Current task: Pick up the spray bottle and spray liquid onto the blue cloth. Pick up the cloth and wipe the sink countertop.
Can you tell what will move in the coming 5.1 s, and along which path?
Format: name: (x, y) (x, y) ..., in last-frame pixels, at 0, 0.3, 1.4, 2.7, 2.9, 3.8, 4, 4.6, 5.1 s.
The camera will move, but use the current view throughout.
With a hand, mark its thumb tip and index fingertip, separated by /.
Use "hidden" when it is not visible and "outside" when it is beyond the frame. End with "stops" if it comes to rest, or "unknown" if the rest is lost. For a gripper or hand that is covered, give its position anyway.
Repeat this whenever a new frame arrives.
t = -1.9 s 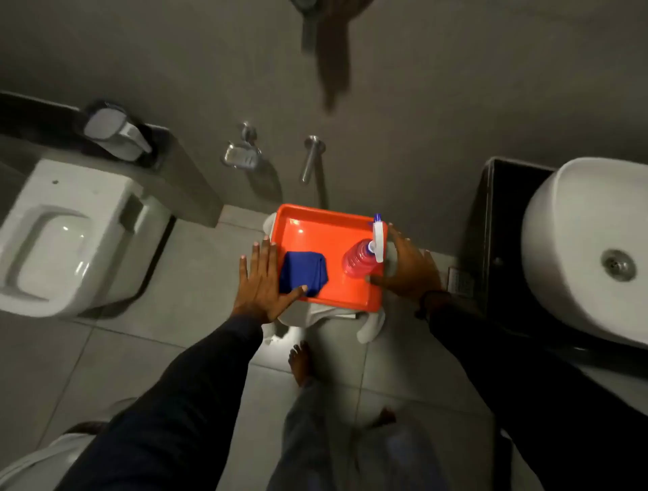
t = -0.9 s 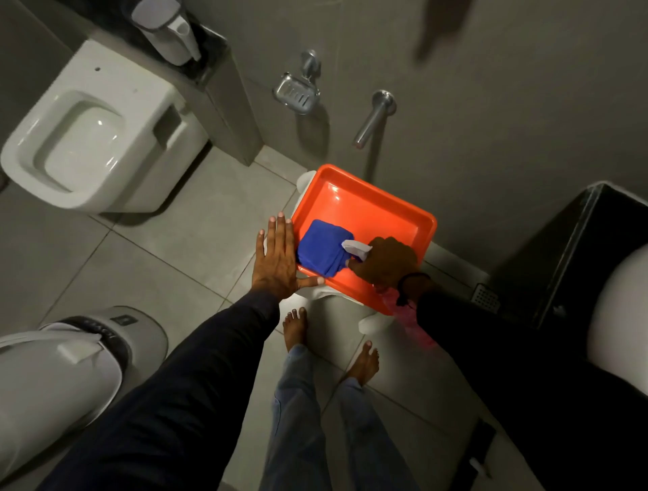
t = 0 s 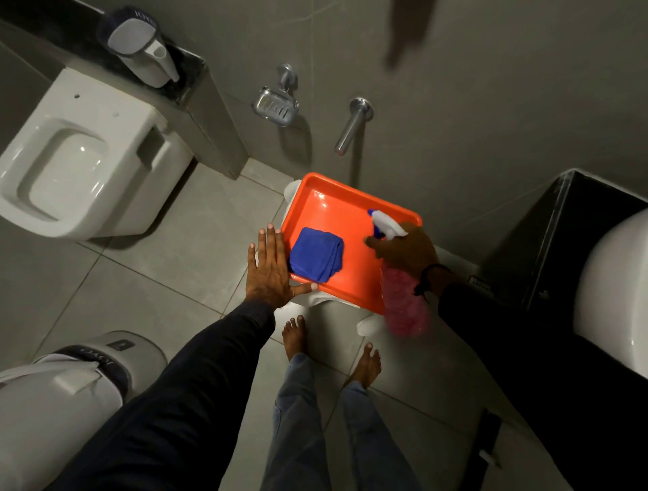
pink spray bottle: (401, 283) (389, 242) stops
folded blue cloth: (316, 254) (316, 254) (319, 252) (549, 403) (574, 419) (548, 385) (548, 352) (573, 260) (598, 192)
left hand: (320, 283)/(278, 234) (319, 282)/(278, 234) (310, 251)/(302, 236) (540, 395)/(522, 375) (540, 394)/(521, 371) (512, 390)/(552, 365) (528, 365)/(553, 330) (551, 272)/(581, 240) (571, 211)/(600, 179)
right hand: (371, 235)/(380, 226) (396, 199)/(399, 215) (323, 255)/(332, 261) (567, 413)/(576, 409) (647, 442)/(647, 459) outside outside outside outside

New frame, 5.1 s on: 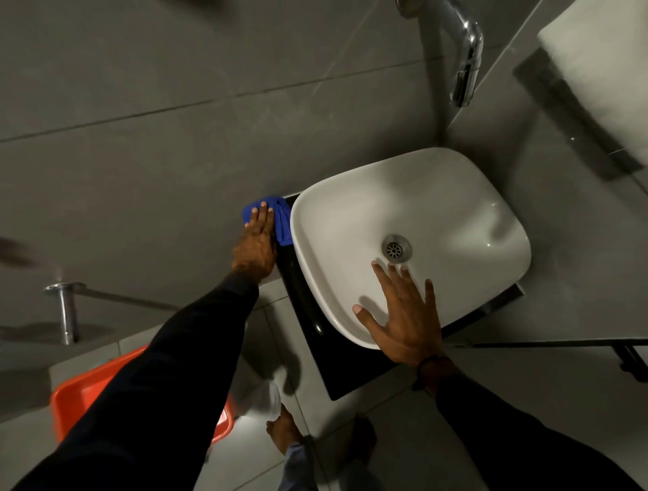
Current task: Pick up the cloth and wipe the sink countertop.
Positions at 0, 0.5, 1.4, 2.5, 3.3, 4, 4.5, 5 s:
folded blue cloth: (269, 220) (283, 264) (349, 382) (352, 372) (462, 337) (498, 312) (418, 356) (401, 367)
left hand: (271, 241)/(266, 209) (290, 293)/(284, 256) (344, 409)/(348, 364) (351, 329)/(348, 288) (360, 330)/(336, 291) (351, 327)/(333, 290) (360, 332)/(338, 294) (364, 375)/(350, 376)
right hand: (357, 306)/(380, 261) (358, 306)/(379, 261) (408, 323)/(412, 299) (344, 404)/(341, 366) (459, 355)/(455, 323) (488, 329)/(491, 300) (410, 385)/(404, 346) (412, 365)/(416, 339)

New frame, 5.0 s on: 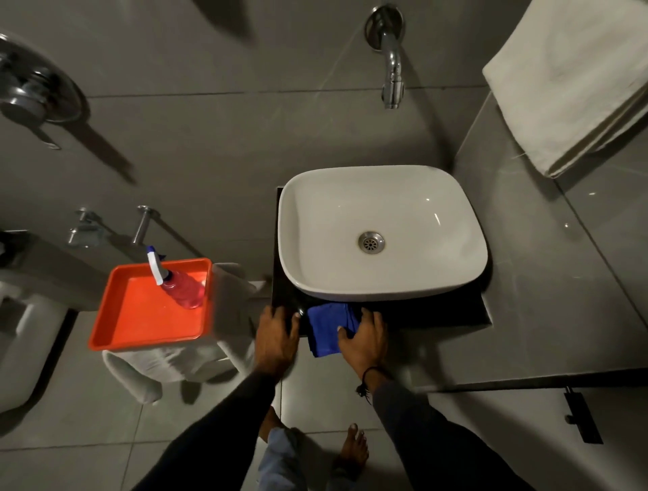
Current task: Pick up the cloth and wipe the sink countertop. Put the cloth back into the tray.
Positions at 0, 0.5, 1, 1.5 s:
folded blue cloth: (332, 328) (311, 336) (186, 329) (135, 317)
left hand: (295, 316)/(288, 317) (290, 335)/(289, 339) (172, 334)/(154, 334) (122, 319)/(110, 319)
right hand: (340, 328)/(356, 314) (313, 338)/(328, 342) (196, 327)/(212, 322) (143, 315)/(158, 314)

